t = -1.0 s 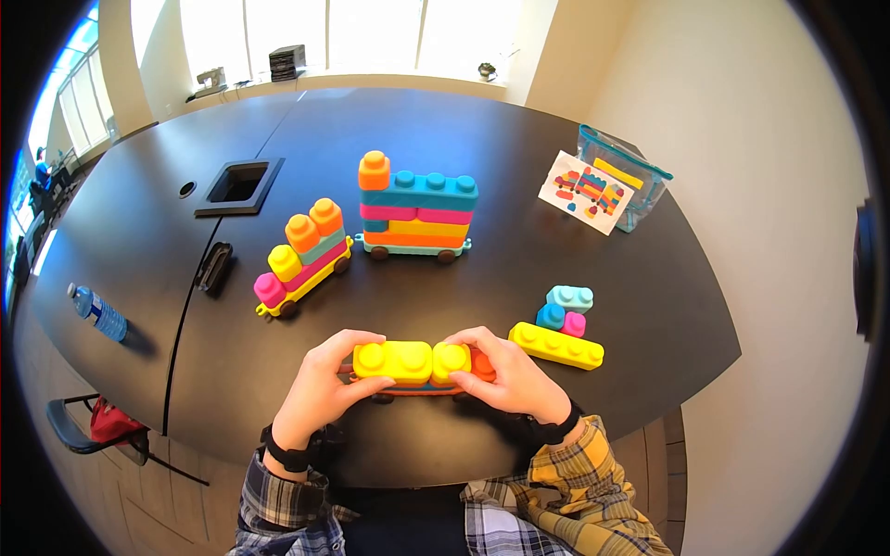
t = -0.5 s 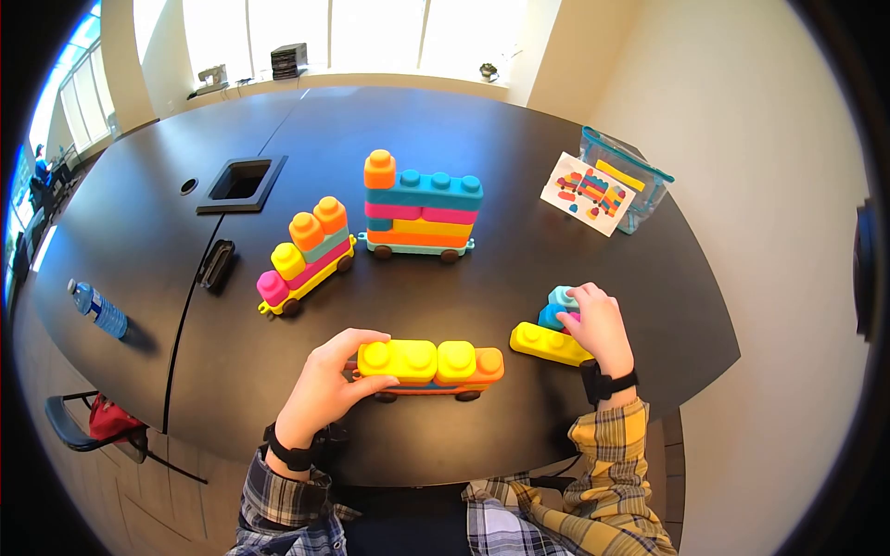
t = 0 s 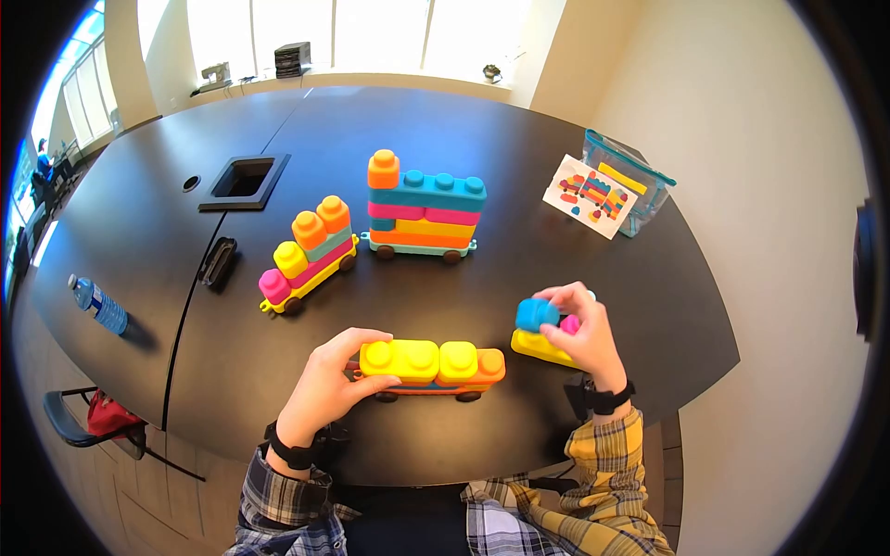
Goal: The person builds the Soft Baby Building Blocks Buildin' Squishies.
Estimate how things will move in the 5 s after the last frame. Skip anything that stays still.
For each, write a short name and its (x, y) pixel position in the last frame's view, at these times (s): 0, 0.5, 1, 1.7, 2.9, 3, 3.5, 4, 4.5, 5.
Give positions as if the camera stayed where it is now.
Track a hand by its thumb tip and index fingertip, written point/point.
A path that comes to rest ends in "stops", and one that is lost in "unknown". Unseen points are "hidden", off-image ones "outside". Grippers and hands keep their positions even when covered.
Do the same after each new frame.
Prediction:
blue single-stud block: (537, 316) (495, 359) (495, 358) (495, 375) stops
long yellow four-stud block: (552, 349) (552, 349) (552, 349) (561, 344) (441, 348) (442, 350) (443, 352) (446, 351) (446, 350) (442, 369)
light blue two-stud block: (574, 300) (574, 300) (574, 300) (574, 300) (574, 300) (574, 300) (574, 300) (574, 300) (577, 278) (455, 341)
left hand: (394, 379)/(386, 334) (396, 376)/(386, 334) (393, 378)/(385, 334) (394, 379)/(388, 333) (374, 357)/(378, 303) (373, 357)/(384, 311) (380, 359)/(386, 324) (382, 355)/(384, 320) (385, 357)/(387, 319) (391, 358)/(389, 319)
right hand: (540, 323)/(549, 303) (491, 371)/(493, 341) (489, 372)/(492, 341) (532, 359)/(544, 317) (491, 371)/(493, 323) (491, 372)/(493, 324) (498, 359)/(490, 326) (557, 312)/(560, 289) (584, 279)/(593, 271) (473, 340)/(476, 309)

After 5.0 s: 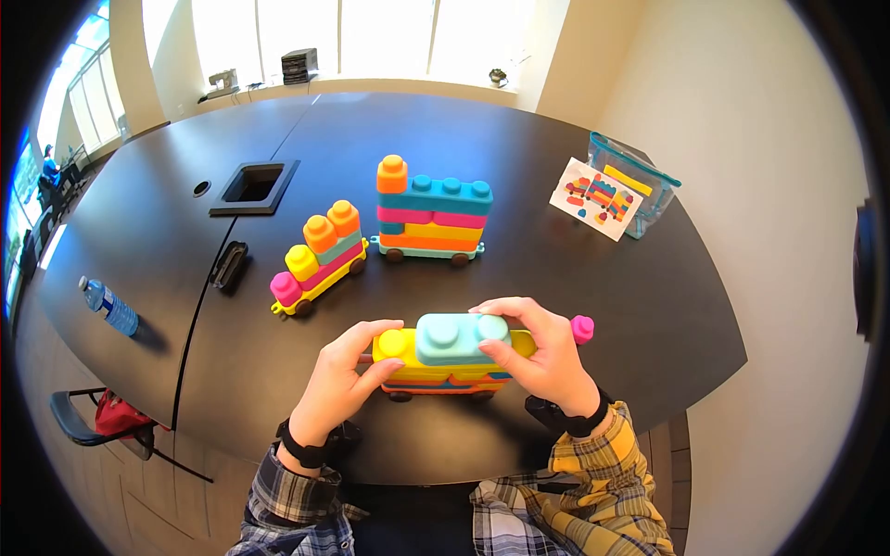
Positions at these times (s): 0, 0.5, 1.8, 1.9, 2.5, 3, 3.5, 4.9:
blue single-stud block: (498, 375) (498, 375) (498, 375) (498, 375) (523, 368) (573, 299) (564, 297) (566, 298)
long yellow four-stud block: (448, 366) (448, 366) (448, 366) (448, 366) (469, 350) (548, 262) (541, 261) (541, 257)
light blue two-stud block: (462, 338) (462, 342) (460, 340) (460, 340) (488, 325) (561, 237) stops
pink single-stud block: (581, 329) (581, 329) (526, 341) (526, 343) (551, 336) (598, 269) stops
block train car with orange wheeled base: (441, 384) (442, 384) (444, 383) (445, 383) (459, 370) (535, 289) (528, 288) (525, 288)
left hand: (400, 357)/(399, 319) (400, 358)/(398, 321) (392, 356)/(395, 319) (392, 356)/(395, 320) (413, 357)/(419, 316) (501, 253)/(504, 220) (499, 267)/(497, 222) (142, 383)/(162, 404)
right hand: (480, 339)/(483, 309) (485, 355)/(475, 306) (520, 362)/(514, 311) (518, 364)/(515, 311) (507, 386)/(496, 337) (554, 320)/(562, 298) (547, 321)/(557, 294) (678, 373)/(667, 380)

